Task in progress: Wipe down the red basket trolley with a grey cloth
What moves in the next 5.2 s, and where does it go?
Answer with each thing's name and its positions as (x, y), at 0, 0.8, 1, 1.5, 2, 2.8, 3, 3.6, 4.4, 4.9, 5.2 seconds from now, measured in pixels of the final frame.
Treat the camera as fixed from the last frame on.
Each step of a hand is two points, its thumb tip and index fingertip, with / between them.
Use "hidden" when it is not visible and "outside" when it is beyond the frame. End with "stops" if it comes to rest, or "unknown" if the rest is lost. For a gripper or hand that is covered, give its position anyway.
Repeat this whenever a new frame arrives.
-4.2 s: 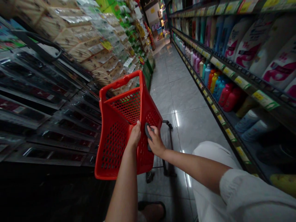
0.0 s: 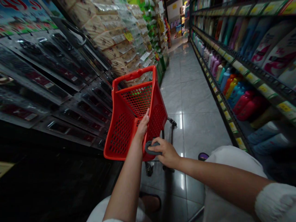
red basket trolley: (136, 116) (138, 115) (138, 115) (138, 115) (138, 115) (137, 114) (137, 114) (138, 113) (139, 110) (140, 108) (141, 107)
grey cloth: (152, 148) (161, 132) (161, 127) (161, 133) (160, 135) (159, 133) (157, 133) (156, 132) (163, 131) (169, 131) (172, 129)
left hand: (149, 116)/(151, 109) (151, 115)/(151, 120) (150, 115)/(151, 120) (150, 116)/(150, 122) (150, 115)/(149, 121) (150, 112)/(150, 117) (151, 111)/(151, 116) (153, 125)/(156, 130) (158, 112)/(161, 118) (162, 107)/(166, 113) (168, 122)/(167, 122)
right hand: (158, 152)/(148, 149) (161, 138)/(160, 127) (160, 128)/(159, 121) (160, 130)/(158, 125) (159, 136)/(156, 128) (160, 142)/(155, 130) (158, 138)/(154, 127) (159, 137)/(154, 125) (165, 133)/(160, 122) (170, 133)/(167, 121) (171, 133)/(168, 124)

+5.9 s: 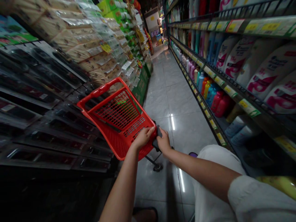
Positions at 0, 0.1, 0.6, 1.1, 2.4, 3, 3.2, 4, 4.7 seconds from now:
red basket trolley: (119, 119) (118, 119) (115, 121) (114, 126) (113, 124) (114, 123) stops
grey cloth: (158, 136) (158, 133) (161, 135) (158, 121) (152, 136) (157, 125) (158, 132) (158, 129) (160, 134)
left hand: (155, 127)/(153, 135) (156, 125)/(153, 134) (156, 124)/(152, 133) (153, 122)/(151, 132) (142, 118)/(155, 129) (150, 119)/(157, 126) (149, 118)/(158, 126) (154, 121)/(155, 129) (154, 122)/(155, 129)
right hand: (158, 135)/(157, 124) (159, 136)/(157, 125) (162, 135)/(157, 128) (160, 123)/(152, 115) (156, 145)/(146, 137) (159, 126)/(152, 119) (159, 135)/(153, 126) (157, 133)/(155, 121) (161, 135)/(154, 125)

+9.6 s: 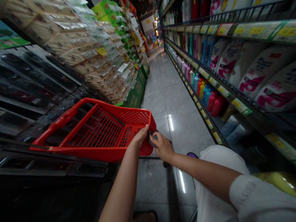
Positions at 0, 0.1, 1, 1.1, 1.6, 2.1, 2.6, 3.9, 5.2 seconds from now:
grey cloth: (153, 138) (157, 131) (156, 126) (157, 134) (156, 132) (154, 132) (153, 135) (151, 136) (153, 124)
left hand: (150, 123)/(153, 128) (149, 124)/(154, 127) (149, 125)/(154, 125) (148, 125)/(155, 126) (149, 123)/(154, 124) (148, 121)/(153, 123) (149, 119)/(152, 123) stops
right hand: (157, 146)/(148, 136) (160, 135)/(155, 126) (155, 129)/(153, 120) (156, 134)/(153, 126) (156, 134)/(153, 123) (155, 138)/(152, 125) (154, 138)/(150, 128) (152, 144)/(145, 131) (153, 125)/(150, 118)

